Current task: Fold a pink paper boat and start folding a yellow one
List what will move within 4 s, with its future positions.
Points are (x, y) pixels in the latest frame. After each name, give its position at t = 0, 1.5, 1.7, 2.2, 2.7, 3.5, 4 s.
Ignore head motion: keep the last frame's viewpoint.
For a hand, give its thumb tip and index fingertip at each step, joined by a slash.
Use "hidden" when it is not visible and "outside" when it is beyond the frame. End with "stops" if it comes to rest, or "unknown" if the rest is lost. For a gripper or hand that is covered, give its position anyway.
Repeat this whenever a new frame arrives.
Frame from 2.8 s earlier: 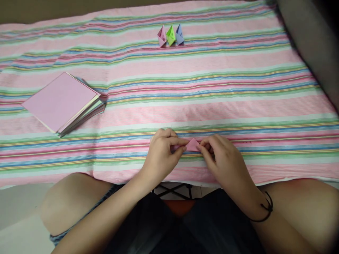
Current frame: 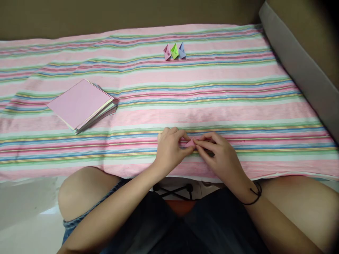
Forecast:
pink folded paper boat in progress: (190, 144) (193, 144) (194, 143) (199, 149) (201, 157) hidden (186, 104)
left hand: (192, 145)/(187, 143) (188, 146)/(193, 142) (193, 148)/(194, 142) (200, 152)/(200, 154) (202, 155)/(198, 153) unknown
right hand: (198, 145)/(192, 141) (202, 149)/(192, 141) (204, 147)/(194, 142) (205, 153)/(197, 152) (208, 156)/(202, 155) unknown

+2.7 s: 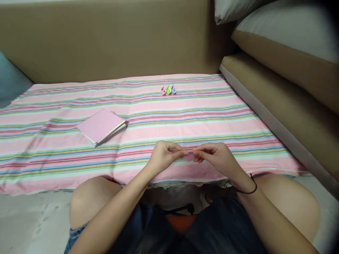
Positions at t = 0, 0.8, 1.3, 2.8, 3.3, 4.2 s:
pink folded paper boat in progress: (190, 155) (197, 156) (176, 120) (181, 136) (185, 139) (184, 142)
left hand: (190, 152)/(189, 153) (192, 156)/(192, 153) (184, 124)/(177, 124) (177, 134)/(177, 131) (182, 138)/(182, 137) (182, 136)/(181, 139)
right hand: (194, 152)/(191, 154) (203, 158)/(207, 162) (185, 119)/(188, 127) (184, 135)/(179, 136) (183, 140)/(181, 138) (185, 140)/(184, 138)

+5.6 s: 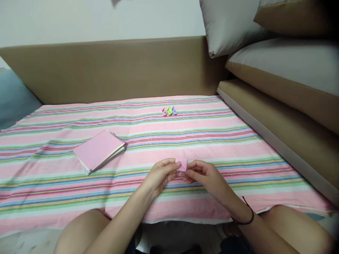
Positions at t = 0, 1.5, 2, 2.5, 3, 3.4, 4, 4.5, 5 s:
pink folded paper boat in progress: (182, 165) (180, 164) (180, 164) (182, 169) (179, 176) (181, 173) (187, 172) (189, 169) (191, 169)
left hand: (184, 164)/(180, 165) (187, 166)/(180, 166) (187, 166)/(181, 167) (186, 165)/(180, 172) (186, 168)/(180, 169) (185, 176)/(179, 179) (187, 170)/(186, 172) (185, 164)/(185, 167) (185, 167)/(183, 158)
right hand: (185, 171)/(185, 173) (186, 165)/(184, 175) (186, 166)/(185, 175) (183, 172)/(184, 180) (183, 171)/(185, 179) (184, 172)/(184, 167) (189, 169)/(188, 171) (193, 164)/(193, 165) (198, 161)/(194, 162)

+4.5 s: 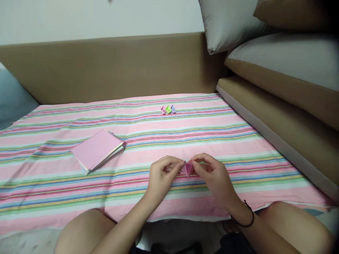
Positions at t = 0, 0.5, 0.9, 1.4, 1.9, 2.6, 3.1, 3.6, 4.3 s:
pink folded paper boat in progress: (188, 168) (190, 167) (189, 167) (187, 166) (185, 167) (184, 163) (187, 169) (182, 163) (185, 164)
left hand: (184, 163)/(184, 165) (184, 165)/(182, 157) (186, 174)/(181, 171) (182, 170)/(175, 173) (178, 172)/(185, 168) (188, 171)/(183, 159) (184, 165)/(179, 171) (187, 168)/(182, 159) (185, 171)/(185, 166)
right hand: (192, 162)/(192, 163) (197, 159)/(193, 161) (201, 161)/(194, 161) (199, 168)/(198, 171) (196, 172)/(188, 170) (190, 167)/(188, 171) (193, 163)/(197, 173) (189, 168)/(189, 168) (193, 171)/(188, 170)

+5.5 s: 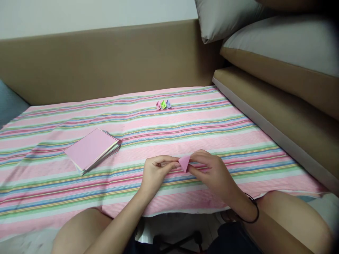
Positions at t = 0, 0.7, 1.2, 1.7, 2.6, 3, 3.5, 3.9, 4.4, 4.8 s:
left hand: (181, 164)/(180, 161) (187, 170)/(186, 165) (187, 168)/(186, 162) (182, 163)/(183, 160) (183, 165)/(184, 168) (184, 165)/(182, 164) (178, 163)/(174, 158) (180, 161)/(176, 160) (180, 164)/(175, 166) (178, 159)/(174, 173)
right hand: (187, 164)/(180, 164) (186, 167)/(181, 165) (187, 164)/(182, 160) (185, 163)/(182, 161) (183, 164)/(181, 165) (184, 162)/(185, 164) (190, 158)/(188, 154) (191, 152)/(187, 154) (190, 156)/(188, 156) (191, 154)/(189, 153)

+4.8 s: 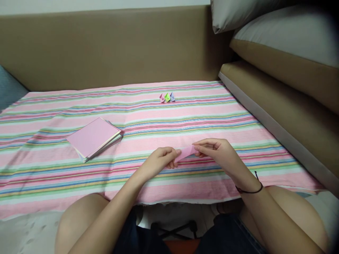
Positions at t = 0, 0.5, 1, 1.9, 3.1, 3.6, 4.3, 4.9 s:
pink folded paper boat in progress: (186, 152) (185, 150) (184, 154) (184, 155) (185, 155) (183, 157) (184, 160) (183, 155)
left hand: (182, 150)/(176, 164) (187, 156)/(180, 163) (186, 158)/(186, 159) (182, 149)/(180, 153) (189, 156)/(186, 147) (183, 155)/(190, 152) (187, 155)/(192, 151) (189, 163)/(184, 152)
right hand: (195, 146)/(193, 145) (195, 146)/(191, 143) (191, 147)/(188, 148) (185, 156)/(183, 150) (191, 154)/(180, 148) (189, 156)/(180, 151) (193, 158)/(183, 159) (192, 156)/(185, 155)

